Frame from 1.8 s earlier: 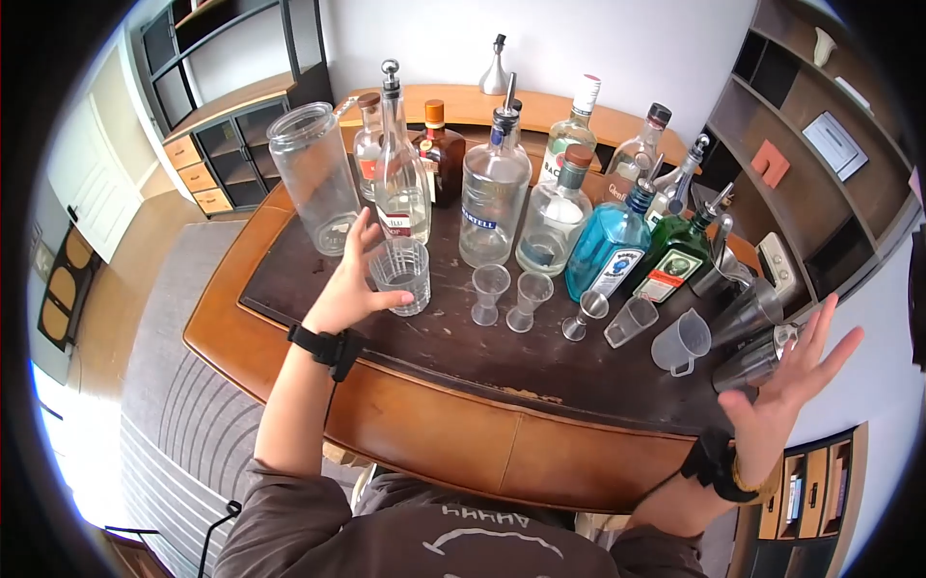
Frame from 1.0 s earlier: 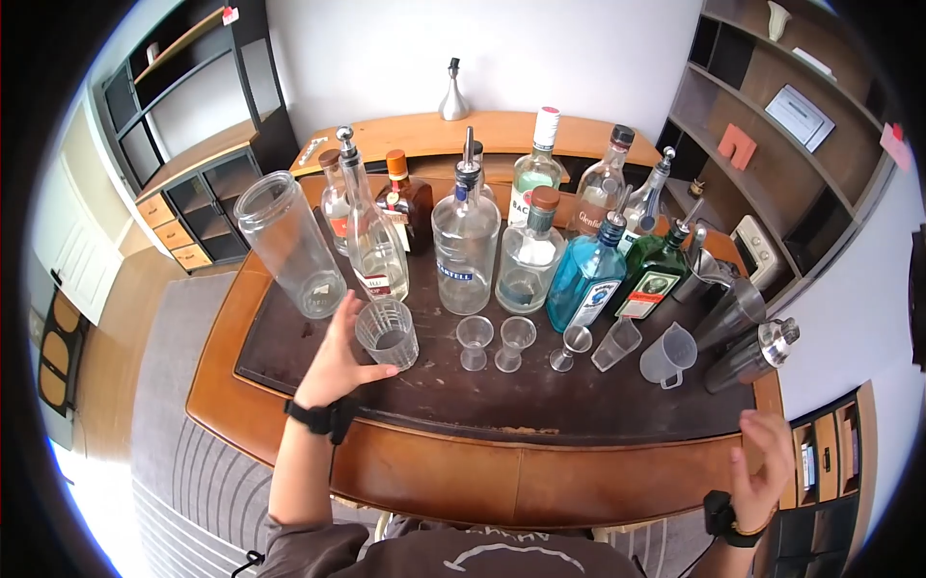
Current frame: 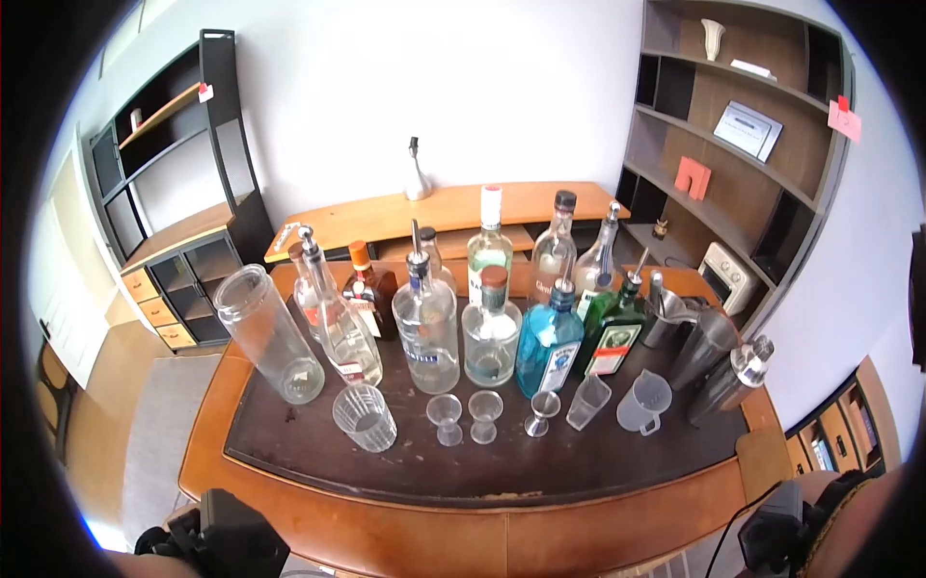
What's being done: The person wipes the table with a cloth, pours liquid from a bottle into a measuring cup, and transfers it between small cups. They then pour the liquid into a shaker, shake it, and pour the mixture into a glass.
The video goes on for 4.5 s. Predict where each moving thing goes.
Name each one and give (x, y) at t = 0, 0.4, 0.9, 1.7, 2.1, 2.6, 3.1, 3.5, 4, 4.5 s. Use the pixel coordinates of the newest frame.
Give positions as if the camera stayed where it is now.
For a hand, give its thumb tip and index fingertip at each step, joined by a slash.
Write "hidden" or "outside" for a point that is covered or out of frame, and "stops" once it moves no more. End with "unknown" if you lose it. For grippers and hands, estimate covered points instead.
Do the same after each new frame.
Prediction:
cut-glass tumbler: (366, 419) (366, 419) (366, 419) (367, 416) (380, 415) (389, 392) (405, 384) (407, 384) (408, 380) (409, 375)

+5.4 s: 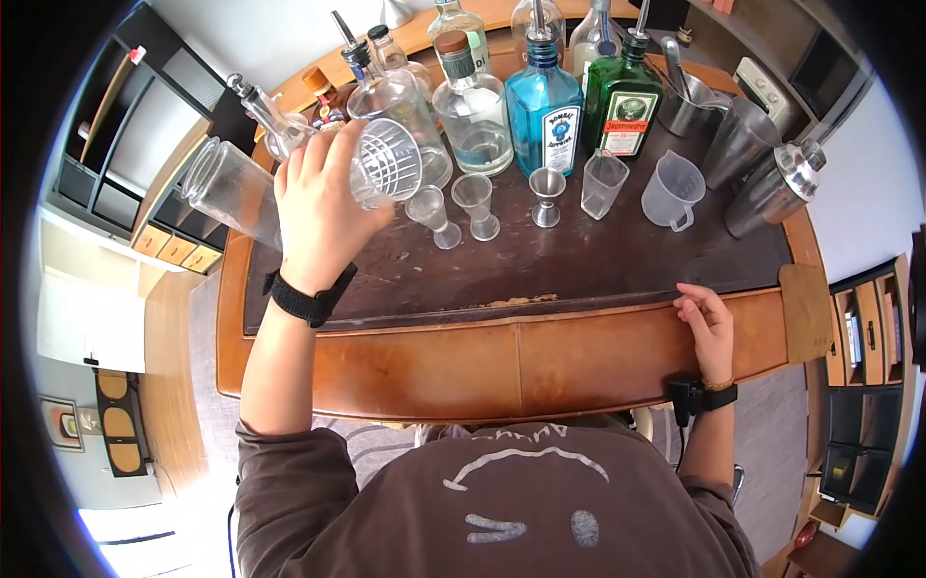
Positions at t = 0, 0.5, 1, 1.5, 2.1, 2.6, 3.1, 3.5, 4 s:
cut-glass tumbler: (378, 165) (427, 160) (429, 157) (399, 150) (319, 245) stops
left hand: (373, 197)/(361, 119) (414, 191)/(433, 117) (412, 185)/(458, 117) (393, 184)/(387, 105) (342, 250)/(300, 228) (346, 239)/(260, 204) (434, 221)/(382, 162) (449, 230)/(419, 181) (442, 218)/(423, 189)
right hand: (683, 303)/(680, 286) (684, 304)/(679, 287) (682, 304)/(679, 287) (683, 304)/(678, 288) (684, 301)/(676, 286) (666, 284)/(660, 268) (557, 231)/(542, 226) (546, 239)/(534, 237) (543, 240)/(530, 237)

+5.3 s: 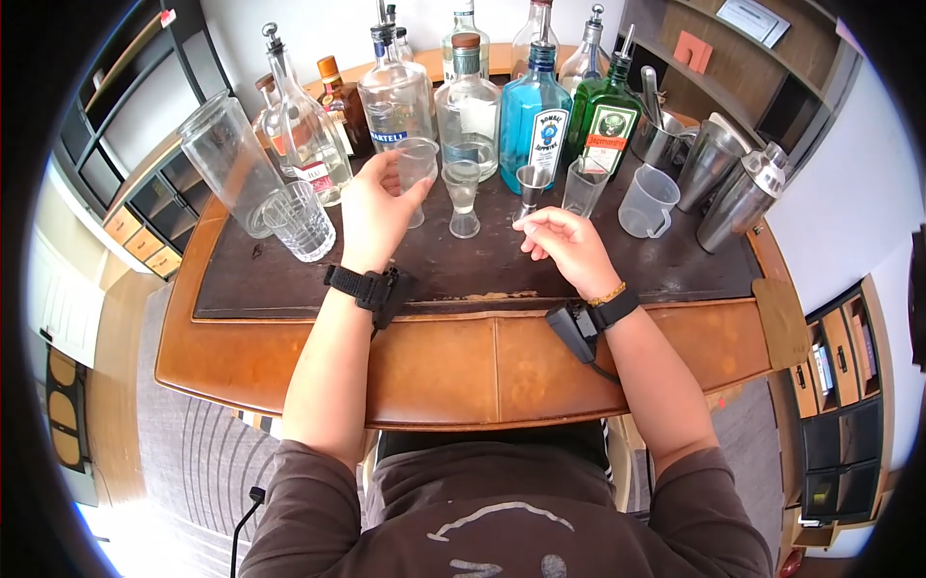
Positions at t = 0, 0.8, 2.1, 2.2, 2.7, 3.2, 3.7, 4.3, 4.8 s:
clear plastic jigger: (414, 179) (418, 201) (557, 197) (566, 198) (569, 204) (567, 203) (566, 204) (566, 195) (541, 198)
left hand: (424, 183)/(401, 156) (427, 217)/(420, 181) (476, 216)/(469, 194) (468, 211)/(463, 193) (458, 208)/(455, 193) (451, 205)/(448, 193) (447, 203)/(446, 194) (444, 202)/(439, 190) (473, 207)/(444, 168)
right hand: (527, 227)/(515, 227) (526, 229)/(511, 230) (556, 194)/(558, 170) (564, 192)/(566, 171) (561, 191)/(563, 178) (561, 186)/(558, 179) (558, 187)/(558, 182) (565, 180)/(562, 170) (545, 197)/(543, 173)

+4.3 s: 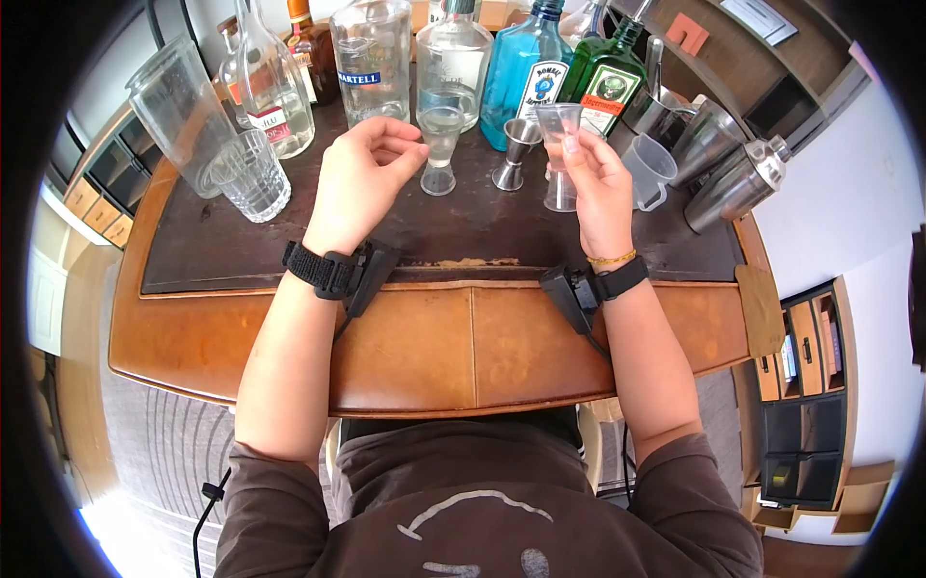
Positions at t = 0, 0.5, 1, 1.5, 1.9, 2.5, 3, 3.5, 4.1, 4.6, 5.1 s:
clear plastic jigger: (560, 156) (534, 157) (519, 164) (520, 163) (517, 163) (571, 153) (566, 145) (564, 146) (557, 146) (519, 157) (517, 160)
clear plastic jigger: (438, 149) (440, 148) (461, 146) (464, 154) (463, 155) (449, 148) (446, 149) (449, 150) (453, 151) (466, 153) (463, 154)
left hand: (420, 153)/(415, 139) (451, 161)/(420, 116) (473, 163)/(461, 126) (476, 172)/(468, 131) (475, 171)/(467, 129) (460, 163)/(453, 122) (459, 162)/(448, 123) unknown
right hand: (565, 139)/(558, 128) (542, 154)/(539, 128) (515, 167)/(523, 132) (515, 168)/(521, 128) (514, 169)/(520, 129) (563, 143)/(584, 118) (552, 154)/(571, 121) (550, 154)/(565, 124) (559, 141)/(570, 112) (525, 158)/(521, 119) (521, 162)/(519, 122)

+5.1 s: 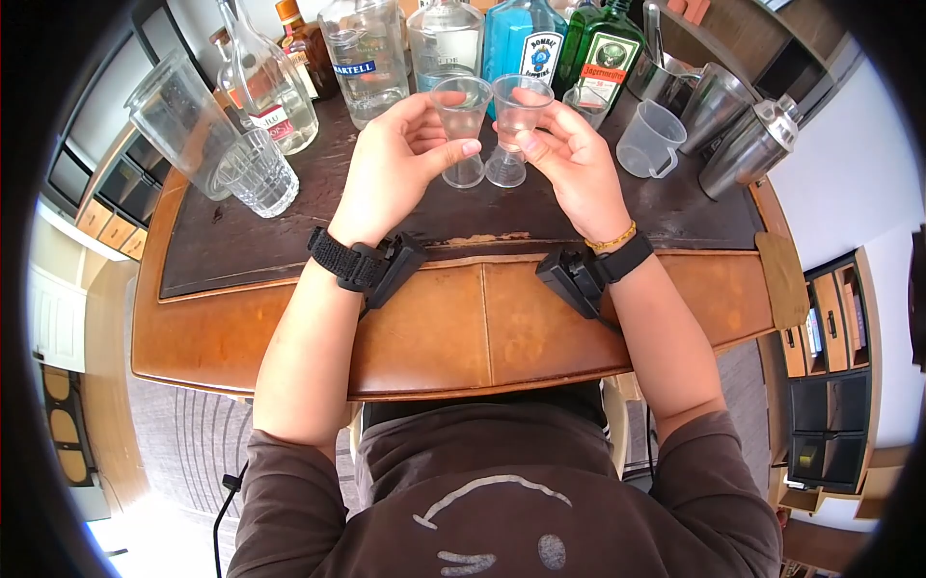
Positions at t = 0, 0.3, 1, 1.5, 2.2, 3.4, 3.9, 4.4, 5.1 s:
clear plastic jigger: (515, 130) (510, 133) (498, 155) (497, 154) (497, 154) (497, 154) hidden hidden (495, 162)
clear plastic jigger: (462, 130) (458, 133) (450, 153) stops
left hand: (476, 146)/(465, 104) (469, 152)/(458, 111) (453, 169)/(449, 132) (456, 177)/(455, 139) (456, 171)/(448, 131) (456, 173)/(457, 127) stops
right hand: (519, 132)/(514, 93) (514, 139)/(509, 103) (504, 166)/(499, 136) (502, 171)/(495, 144) (489, 171)/(503, 143) (496, 168)/(494, 148) unknown

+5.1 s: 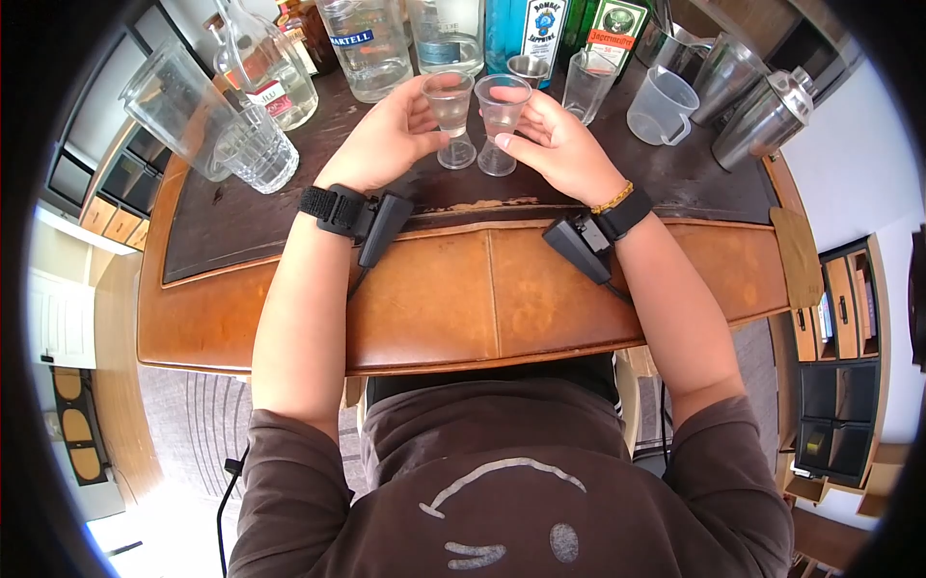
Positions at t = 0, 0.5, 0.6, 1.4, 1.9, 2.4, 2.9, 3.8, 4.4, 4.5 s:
left hand: (456, 134)/(457, 84) (452, 139)/(458, 86) (455, 139)/(456, 87) (457, 142)/(461, 94) (457, 143)/(461, 94) (458, 141)/(462, 97) (457, 143)/(461, 97) (459, 148)/(459, 97) stops
right hand: (490, 145)/(491, 99) (497, 138)/(499, 95) (497, 137)/(497, 95) (493, 143)/(502, 108) (487, 143)/(508, 109) (491, 140)/(506, 108) (491, 140)/(506, 108) (491, 142)/(505, 107) (497, 153)/(506, 116) (498, 153)/(506, 116)

